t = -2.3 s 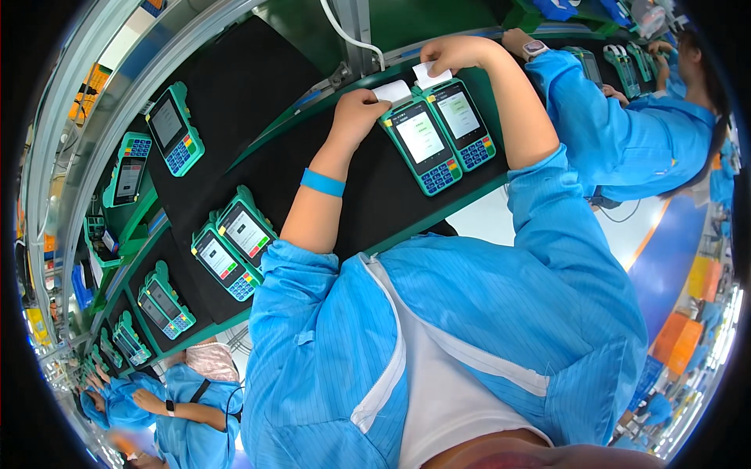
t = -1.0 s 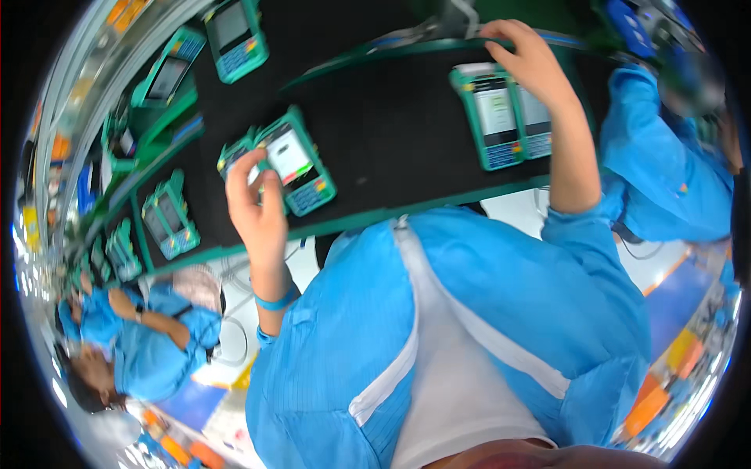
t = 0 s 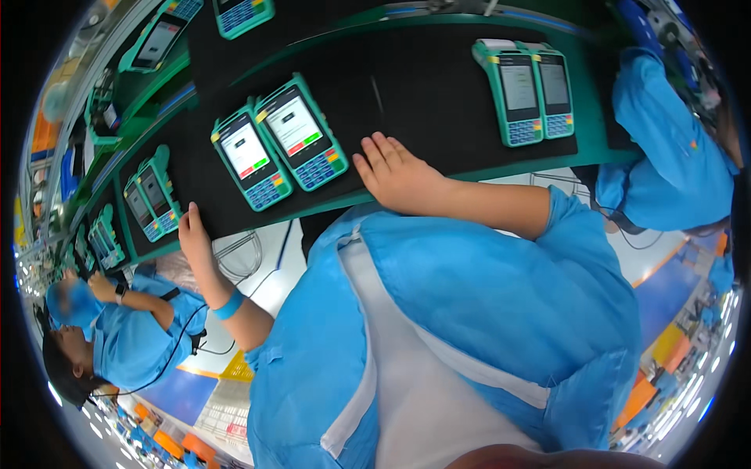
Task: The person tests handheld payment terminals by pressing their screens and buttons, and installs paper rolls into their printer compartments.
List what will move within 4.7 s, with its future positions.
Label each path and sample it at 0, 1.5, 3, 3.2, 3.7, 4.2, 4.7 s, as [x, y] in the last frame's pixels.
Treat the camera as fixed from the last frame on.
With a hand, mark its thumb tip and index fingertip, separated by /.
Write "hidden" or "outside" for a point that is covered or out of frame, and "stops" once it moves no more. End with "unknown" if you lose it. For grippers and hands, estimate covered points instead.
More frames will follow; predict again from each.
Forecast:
black mat: [282, 147] [415, 119] stops
black mat: [153, 199] [153, 199] [232, 180] [238, 184] [225, 176] stops
green payment terminal: [250, 158] [398, 131] stops
green payment terminal: [300, 134] [458, 118] stops
green payment terminal: [141, 209] [141, 209] [213, 199] [216, 203] [203, 188] stops
green payment terminal: [160, 195] [160, 195] [247, 181] [248, 184] [239, 172] stops
left hand: [193, 204]/[198, 213] [277, 142]/[252, 128] [311, 161]/[308, 143] [302, 171]/[296, 158] [259, 195]/[240, 184] [275, 161]/[257, 145] [238, 170]/[219, 160]
right hand: [380, 178]/[365, 155] [474, 116]/[479, 76] [481, 78]/[477, 44] [496, 65]/[490, 40] [511, 63]/[501, 40] stops

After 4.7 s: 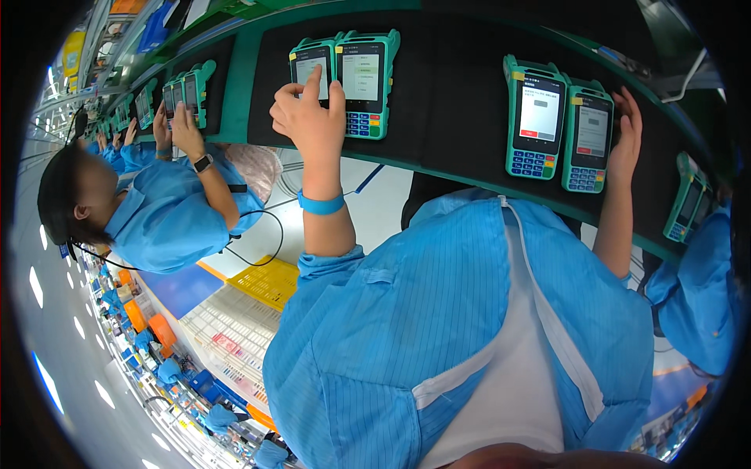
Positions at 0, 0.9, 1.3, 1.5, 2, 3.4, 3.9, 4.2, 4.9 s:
black mat: [338, 84] [338, 84] [338, 84] [338, 84] [301, 81] [302, 61] [311, 65] [332, 69] [325, 63]
green payment terminal: [312, 76] [312, 76] [312, 76] [312, 76] [275, 86] [271, 65] [282, 72] [303, 72] [298, 68]
green payment terminal: [364, 86] [364, 86] [364, 86] [364, 86] [314, 82] [311, 61] [327, 66] [347, 65] [346, 64]
left hand: [336, 89]/[320, 71] [463, 94]/[443, 42] [490, 86]/[453, 28] [437, 65]/[426, 28] [244, 80]/[227, 86] [228, 44]/[219, 59] [241, 53]/[228, 63] [260, 53]/[251, 66] [243, 54]/[232, 69]
right hand: [627, 114]/[624, 89] [589, 94]/[590, 61] [566, 107]/[585, 68] [575, 111]/[593, 74] [592, 129]/[605, 95] [594, 134]/[608, 100] [578, 138]/[608, 95] [597, 134]/[623, 104] [525, 117]/[534, 70]

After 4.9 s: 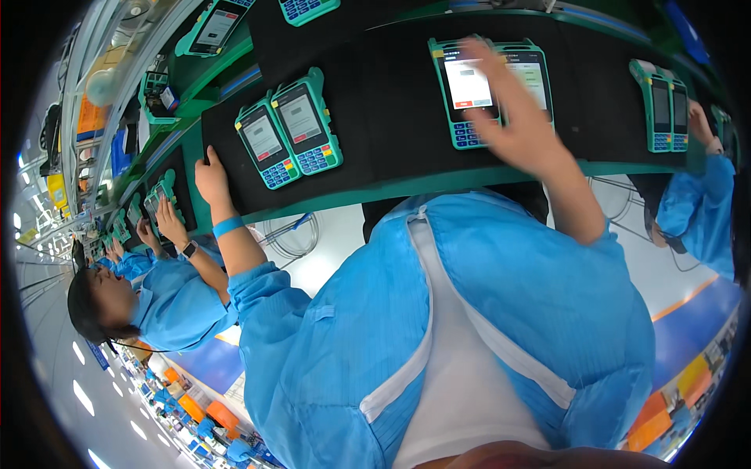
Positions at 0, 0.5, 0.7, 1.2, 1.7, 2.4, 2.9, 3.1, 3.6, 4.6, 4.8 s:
black mat: [287, 129] [292, 126] [305, 124] [361, 122] [374, 124] stops
black mat: hidden [219, 163] [219, 163] [219, 163] [219, 163] [219, 163] [219, 163] [219, 163] [222, 178] [224, 190] [225, 193]
green payment terminal: [265, 143] [272, 134] [280, 136] [335, 132] [346, 131] stops
green payment terminal: [306, 124] [314, 119] [324, 118] [390, 112] [396, 115] stops
green payment terminal: hidden hidden hidden [190, 183] [190, 183] [190, 183] [190, 183] [190, 183] [191, 195] [198, 207] [197, 205]
green payment terminal: hidden hidden hidden [205, 177] [205, 177] [205, 177] [205, 177] [205, 177] [206, 188] [215, 198] [215, 197]
green payment terminal: hidden hidden hidden [226, 166] [226, 166] [226, 166] [226, 166] [226, 166] [225, 173] [235, 183] [235, 183]
left hand: [211, 146]/[207, 162] [213, 132]/[210, 147] [226, 135]/[222, 150] [278, 146]/[252, 151] [347, 138]/[300, 110] [315, 131]/[297, 106] [273, 184]/[260, 186] [268, 193]/[252, 194] [264, 207]/[254, 192] [283, 213]/[281, 198] [274, 208]/[270, 199]
right hand: [474, 116]/[463, 68] [371, 178]/[362, 139] [393, 169]/[380, 144] [461, 177]/[452, 146] [408, 115]/[411, 71] [526, 112]/[532, 90] [569, 125]/[580, 111] [554, 125]/[563, 112] [573, 140]/[584, 139] [579, 143]/[598, 142] [582, 150]/[599, 149]

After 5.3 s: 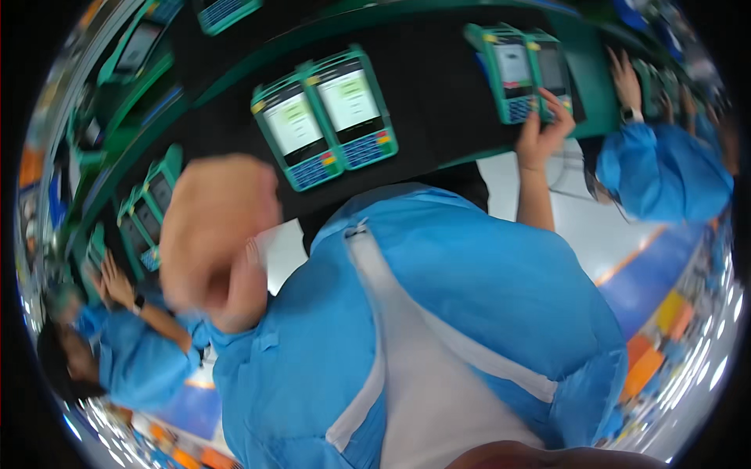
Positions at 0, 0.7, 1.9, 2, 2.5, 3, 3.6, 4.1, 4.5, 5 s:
black mat: [153, 211] [153, 211] [174, 207] [173, 206] [172, 202] [214, 190] [253, 158] [264, 164] stops
green payment terminal: hidden hidden [147, 241] [147, 235] [147, 234] [175, 227] [205, 186] [211, 188] stops
green payment terminal: hidden hidden [167, 224] [167, 221] [166, 220] [205, 205] [246, 164] [254, 168] stops
green payment terminal: hidden hidden [191, 200] [191, 197] [190, 196] [240, 174] [295, 131] [302, 139] stops
left hand: [269, 236]/[263, 214] outside [133, 238]/[134, 238] [130, 235]/[131, 236] [126, 234]/[126, 238] [147, 231]/[148, 231] [154, 213]/[152, 210] [144, 239]/[144, 225] [142, 235]/[143, 223] [182, 243]/[157, 239]
right hand: [537, 115]/[553, 108] [524, 113]/[539, 100] [235, 242]/[214, 216] [235, 238]/[215, 217] [237, 243]/[217, 225] [291, 233]/[273, 210] [287, 172]/[257, 138] outside [177, 2]/outside [216, 148]/[189, 100]

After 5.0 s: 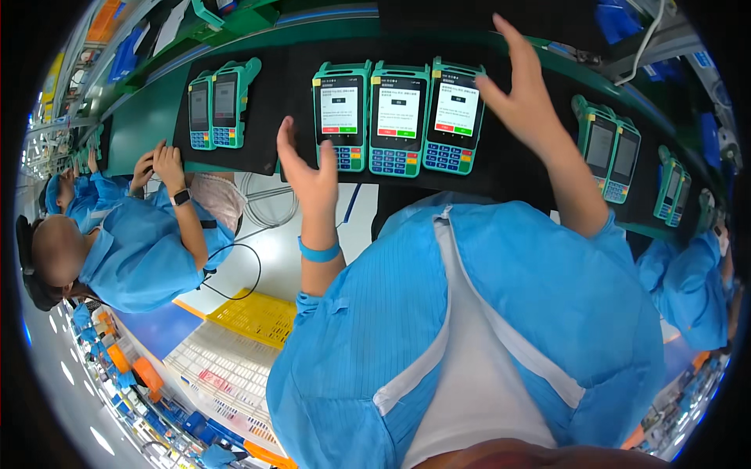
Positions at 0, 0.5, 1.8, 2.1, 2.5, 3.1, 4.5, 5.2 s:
left hand: [326, 142]/[289, 121] [371, 135]/[317, 112] [445, 131]/[435, 95] [436, 124]/[419, 86] [350, 131]/[320, 131] [317, 126]/[304, 145] [191, 141]/[166, 144] [195, 163]/[187, 154]
right hand: [484, 77]/[502, 22] [482, 137]/[505, 87] [501, 131]/[512, 81] [509, 133]/[509, 93] [525, 131]/[526, 95] [542, 192]/[560, 127] [472, 227]/[476, 155] [458, 231]/[462, 164]

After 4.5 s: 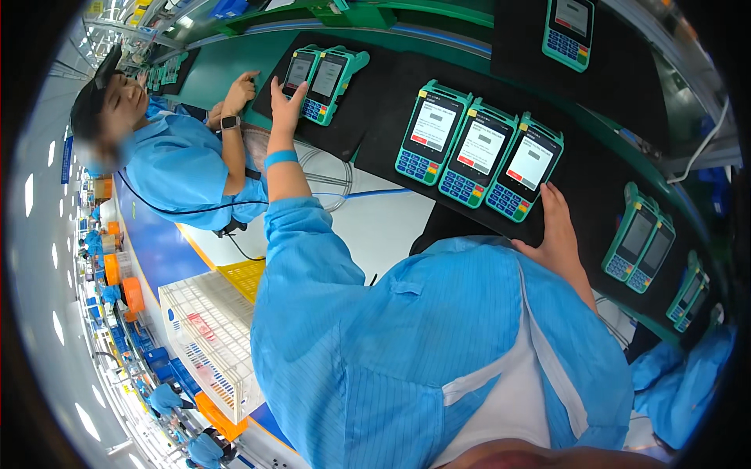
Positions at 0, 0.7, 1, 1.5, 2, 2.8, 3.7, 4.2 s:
black mat: [475, 152] [475, 152] [475, 152] [475, 152] [475, 152] [500, 149] [668, 252] [693, 270]
black mat: [323, 91] [323, 91] [323, 91] [323, 91] [323, 91] [323, 91] [323, 91] [333, 60]
green payment terminal: [431, 132] [431, 132] [431, 132] [431, 132] [431, 132] [457, 128] [657, 234] [676, 250]
green payment terminal: [478, 154] [478, 154] [478, 154] [478, 154] [478, 154] [499, 151] [673, 254] [689, 266]
green payment terminal: [526, 168] [526, 168] [526, 168] [526, 168] [526, 168] [545, 167] [686, 265] [699, 273]
green payment terminal: [330, 84] [330, 84] [330, 84] [330, 84] [330, 84] [330, 84] [330, 84] [338, 64]
left hand: [301, 85]/[273, 78] [295, 105]/[290, 95] [300, 101]/[289, 87] [313, 90]/[301, 77] [314, 94]/[293, 82] [433, 111]/[410, 126] [624, 207]/[618, 178] [487, 125]/[479, 103]
right hand: [519, 243]/[543, 184] [507, 243]/[531, 187] [512, 245]/[535, 189] [514, 243]/[538, 186] [521, 243]/[543, 188] [569, 243]/[569, 222] [666, 293]/[690, 280] [674, 266]/[700, 257]

